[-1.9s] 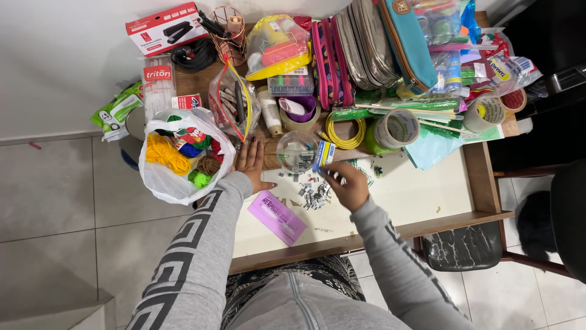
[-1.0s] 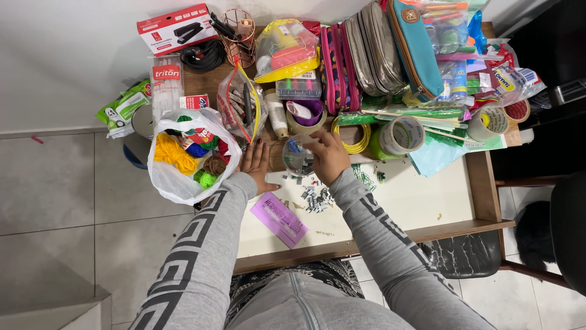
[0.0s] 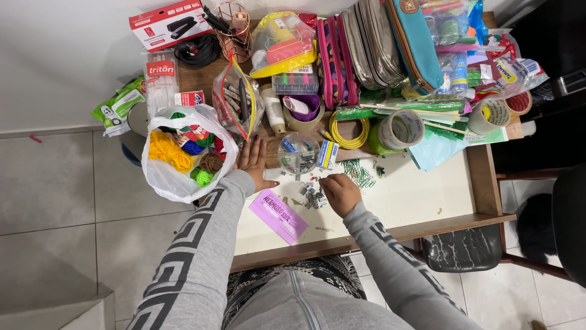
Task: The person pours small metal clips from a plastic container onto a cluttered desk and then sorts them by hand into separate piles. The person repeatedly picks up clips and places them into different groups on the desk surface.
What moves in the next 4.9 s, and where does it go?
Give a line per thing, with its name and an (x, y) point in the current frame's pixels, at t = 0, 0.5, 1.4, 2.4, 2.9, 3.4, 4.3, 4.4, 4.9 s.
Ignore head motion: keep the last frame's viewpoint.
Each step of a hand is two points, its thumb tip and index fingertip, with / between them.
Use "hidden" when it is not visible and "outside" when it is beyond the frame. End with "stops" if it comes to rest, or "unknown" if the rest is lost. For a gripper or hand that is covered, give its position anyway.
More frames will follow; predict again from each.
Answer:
right hand: (323, 183)/(321, 181) (318, 182)/(318, 180) (318, 152)/(317, 146) (335, 188)/(334, 182) (337, 188)/(334, 185) (334, 185)/(334, 182) (333, 183)/(333, 179) (334, 188)/(333, 183) (327, 191)/(327, 185)

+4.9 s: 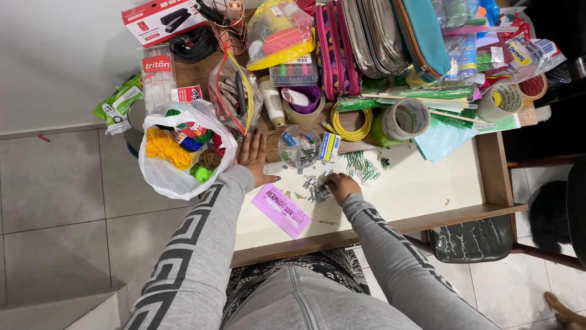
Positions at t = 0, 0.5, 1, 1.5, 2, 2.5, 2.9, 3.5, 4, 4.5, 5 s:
small strip of metal staples: (323, 184) (331, 182) (314, 153) hidden hidden hidden hidden hidden hidden hidden hidden
small strip of metal staples: hidden hidden hidden hidden (330, 182) (327, 174) (314, 157) hidden hidden hidden hidden
small strip of metal staples: hidden hidden hidden hidden hidden hidden hidden hidden (323, 184) (326, 182) (312, 156)
right hand: (329, 185)/(329, 179) (333, 185)/(334, 179) (318, 155)/(318, 150) (337, 179)/(337, 173) (332, 181)/(336, 181) (332, 174)/(333, 174) (319, 157)/(320, 154) (334, 183)/(333, 177) (329, 188)/(330, 185) (327, 186)/(329, 181) (317, 157)/(317, 152)

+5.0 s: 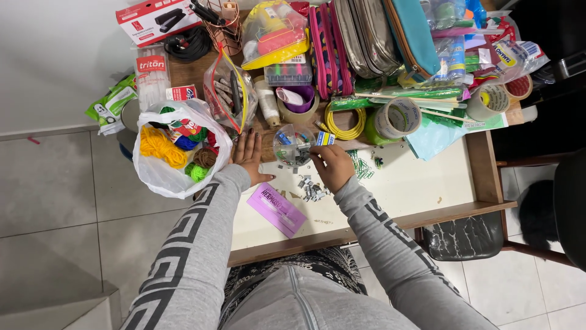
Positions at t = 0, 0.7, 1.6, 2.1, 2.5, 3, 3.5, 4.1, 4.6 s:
right hand: (312, 154)/(311, 149) (337, 174)/(336, 173) (340, 182)/(343, 180) (312, 156)/(313, 155) (314, 162)/(315, 160) (316, 160)/(312, 158) (333, 184)/(332, 179) (332, 190)/(331, 179) (330, 189)/(330, 181)

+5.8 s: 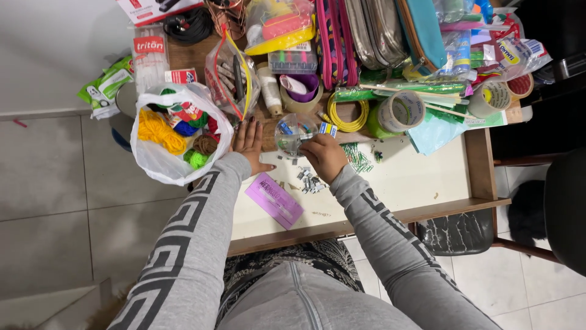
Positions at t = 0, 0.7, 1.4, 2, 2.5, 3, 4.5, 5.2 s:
right hand: (302, 149)/(302, 147) (338, 183)/(337, 178) (329, 182)/(331, 180) (299, 152)/(298, 152) (335, 180)/(334, 176) (331, 184)/(332, 183) (334, 176)/(334, 174) (333, 176)/(333, 174)

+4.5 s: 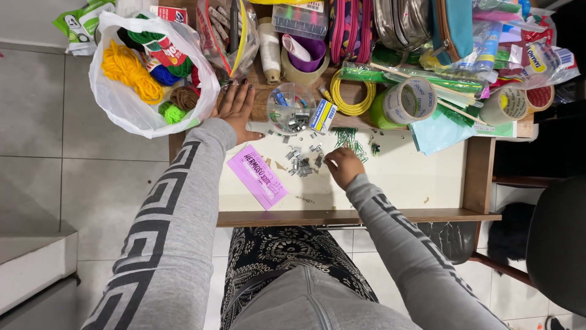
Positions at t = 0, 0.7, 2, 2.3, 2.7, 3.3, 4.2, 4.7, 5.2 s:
right hand: (326, 160)/(327, 158) (325, 160)/(326, 158) (327, 155)/(328, 154) (322, 161)/(324, 159) (323, 163)/(325, 161) (319, 154)/(321, 153) (316, 139)/(316, 138) (308, 165)/(310, 160) (311, 165)/(312, 160)

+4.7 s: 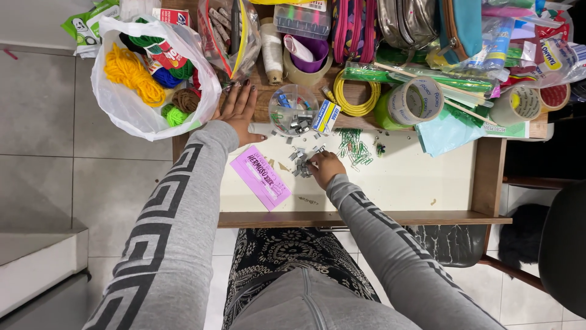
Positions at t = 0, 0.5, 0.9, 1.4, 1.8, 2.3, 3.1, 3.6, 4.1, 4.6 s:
small strip of metal staples: (309, 162) (311, 160) (306, 126) (296, 124) hidden hidden hidden hidden hidden hidden
right hand: (311, 166)/(313, 161) (313, 166)/(315, 161) (310, 132)/(312, 124) (297, 132)/(295, 127) (310, 146)/(312, 143) (311, 166)/(309, 160) (320, 162)/(320, 158) (319, 161)/(318, 153) stops

